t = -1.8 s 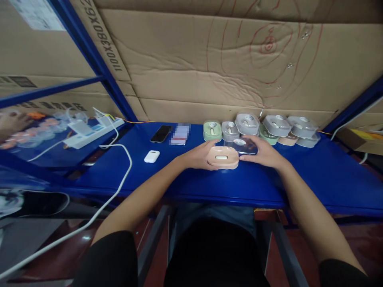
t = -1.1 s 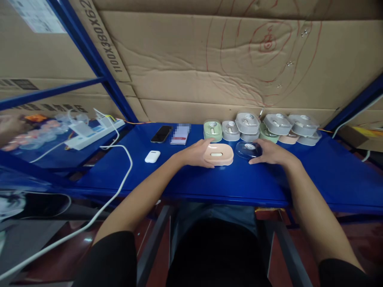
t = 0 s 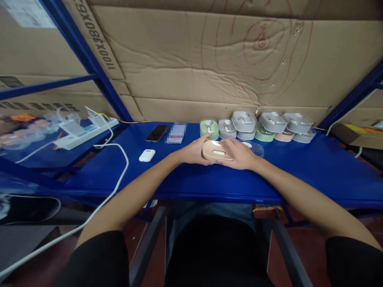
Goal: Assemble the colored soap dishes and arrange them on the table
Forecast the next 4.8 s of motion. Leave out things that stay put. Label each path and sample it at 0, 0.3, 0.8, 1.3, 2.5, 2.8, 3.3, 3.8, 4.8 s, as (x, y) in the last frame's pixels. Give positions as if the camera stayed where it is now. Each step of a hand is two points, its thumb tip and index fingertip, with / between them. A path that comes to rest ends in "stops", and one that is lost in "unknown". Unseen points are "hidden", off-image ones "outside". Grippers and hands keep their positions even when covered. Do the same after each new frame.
peach soap dish body: (218, 151) (217, 151) (215, 151) (215, 150) (221, 164) (221, 164) (216, 165) stops
clear soap dish lid: (253, 148) (253, 148) (253, 148) (253, 148) (243, 146) (231, 147) (217, 159) stops
left hand: (211, 165)/(214, 134) (211, 164)/(213, 135) (209, 165)/(213, 137) (209, 165)/(213, 136) (203, 156)/(205, 137) (205, 156)/(207, 140) stops
right hand: (215, 163)/(218, 146) (215, 162)/(217, 146) (214, 163)/(216, 150) (214, 161)/(217, 147) (241, 158)/(240, 140) (226, 161)/(220, 139) (216, 172)/(210, 151) (215, 175)/(207, 152) (214, 178)/(209, 151)

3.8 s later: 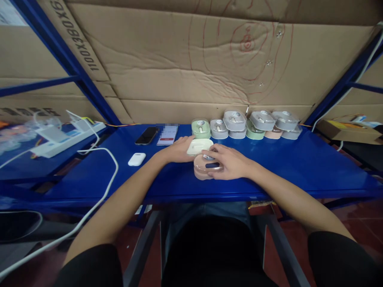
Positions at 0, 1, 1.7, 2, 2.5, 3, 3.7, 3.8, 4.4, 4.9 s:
peach soap dish body: (208, 167) (208, 166) (215, 161) (213, 162) (213, 163) (213, 163) (214, 163) (215, 162) stops
clear soap dish lid: (208, 161) (209, 160) (216, 156) (214, 156) (214, 157) (214, 158) (214, 157) (216, 156) stops
cream soap dish tray: (199, 147) (199, 146) (201, 147) (203, 143) (205, 144) (206, 143) (207, 143) (200, 142) (200, 142) (201, 147)
left hand: (199, 159)/(200, 141) (199, 157)/(198, 141) (202, 161)/(204, 140) (207, 172)/(212, 149) (206, 172)/(212, 150) (206, 172)/(212, 153) (207, 171)/(211, 151) (208, 171)/(213, 150) (210, 170)/(213, 146) (202, 167)/(205, 142)
right hand: (208, 175)/(200, 153) (208, 178)/(202, 151) (220, 172)/(207, 149) (218, 172)/(205, 150) (214, 174)/(205, 150) (214, 174)/(204, 149) (215, 174)/(205, 148) (216, 173)/(207, 148) (212, 175)/(208, 148) (220, 175)/(211, 145)

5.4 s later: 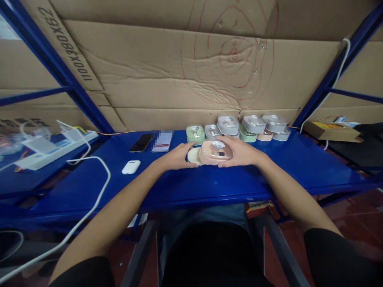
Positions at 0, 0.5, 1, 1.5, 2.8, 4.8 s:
peach soap dish body: (216, 154) (212, 161) (211, 161) (205, 161) (207, 122) (206, 126)
clear soap dish lid: (217, 147) (212, 154) (211, 154) (204, 155) hidden (206, 121)
gray soap dish body: (275, 124) (275, 124) (275, 124) (275, 124) (275, 124) (259, 109)
clear soap dish lid: (275, 120) (275, 120) (275, 120) (275, 120) (275, 120) (261, 102)
left hand: (199, 167)/(200, 146) (207, 176)/(205, 144) (209, 173)/(208, 143) (200, 171)/(205, 147) (215, 126)/(199, 116) (206, 142)/(203, 138)
right hand: (218, 168)/(211, 138) (214, 173)/(208, 143) (213, 175)/(206, 142) (216, 149)/(208, 142) (222, 141)/(223, 141) (255, 116)/(261, 105)

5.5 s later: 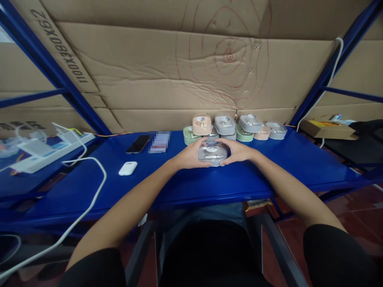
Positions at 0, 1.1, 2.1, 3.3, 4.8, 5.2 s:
gray soap dish body: (212, 154) (199, 155) (206, 157) hidden (215, 169) (212, 161)
clear soap dish lid: (213, 148) (225, 148) (232, 147) (228, 151) (227, 132) (227, 133)
cream soap dish tray: hidden hidden (199, 169) (212, 168) (212, 168) (215, 172)
left hand: (211, 167)/(211, 140) (194, 168)/(195, 152) (204, 169)/(208, 152) unknown
right hand: (220, 166)/(210, 142) (224, 162)/(224, 147) (209, 175)/(204, 162) (231, 162)/(222, 146) (222, 145)/(225, 126) (222, 145)/(225, 126)

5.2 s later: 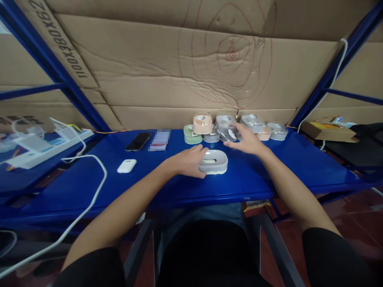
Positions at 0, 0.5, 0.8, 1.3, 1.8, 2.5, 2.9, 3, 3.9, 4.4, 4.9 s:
gray soap dish body: (213, 161) (216, 163) (216, 159) (215, 159) (214, 160) (213, 159) (211, 158) (210, 158) (203, 149) (202, 147) (201, 147)
clear soap dish lid: (229, 132) (219, 146) (217, 152) (215, 154) (214, 154) (213, 154) (211, 153) (211, 153) (202, 144) (202, 142) (200, 141)
gray soap dish body: (253, 124) (253, 124) (253, 124) (253, 124) (253, 124) (253, 124) (253, 124) (253, 124) (251, 124) (252, 124) (235, 129)
clear soap dish lid: (253, 120) (253, 120) (253, 120) (253, 120) (253, 120) (253, 120) (253, 120) (253, 120) (251, 119) (252, 119) (235, 121)
left hand: (204, 176)/(209, 154) (211, 175)/(215, 146) (212, 174)/(212, 142) (208, 171)/(210, 142) (210, 169)/(211, 147) (210, 169)/(211, 149) (212, 167)/(212, 147) (212, 167)/(212, 147) (203, 160)/(200, 140) (196, 157)/(203, 143) (208, 149)/(204, 132)
right hand: (223, 145)/(227, 126) (219, 159)/(212, 138) (218, 165)/(210, 145) (215, 166)/(208, 147) (215, 166)/(206, 147) (215, 167)/(206, 148) (211, 167)/(203, 147) (210, 167)/(203, 146) (244, 126)/(257, 116) (248, 126)/(260, 117) (245, 128)/(239, 115)

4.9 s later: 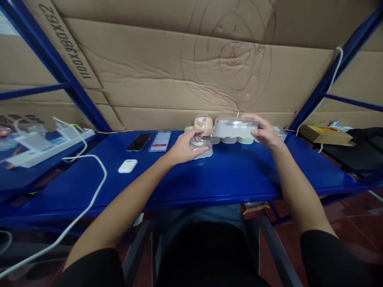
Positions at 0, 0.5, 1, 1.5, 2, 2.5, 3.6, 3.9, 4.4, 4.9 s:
gray soap dish body: (235, 131) (220, 166) (221, 166) (220, 167) (220, 164) (219, 164) (244, 140) (246, 140) (224, 163) (223, 163)
clear soap dish lid: (235, 124) (219, 159) (221, 159) (236, 148) (236, 152) (236, 152) (236, 152) (236, 152) hidden hidden
cream soap dish tray: hidden (223, 176) hidden hidden hidden hidden (229, 168) (229, 171) (230, 175) (230, 175)
left hand: (208, 150)/(204, 133) (211, 179)/(217, 154) (214, 179)/(216, 151) (213, 183)/(215, 155) (214, 177)/(217, 154) (214, 180)/(216, 151) (222, 180)/(219, 148) (222, 182)/(224, 158) (220, 180)/(215, 145) (221, 179)/(216, 147)
right hand: (245, 130)/(239, 118) (235, 172)/(216, 152) (227, 174)/(213, 150) (239, 162)/(233, 146) (228, 166)/(218, 150) (224, 175)/(216, 160) (236, 146)/(240, 142) (238, 146)/(243, 142) (229, 175)/(222, 157) (227, 178)/(220, 158)

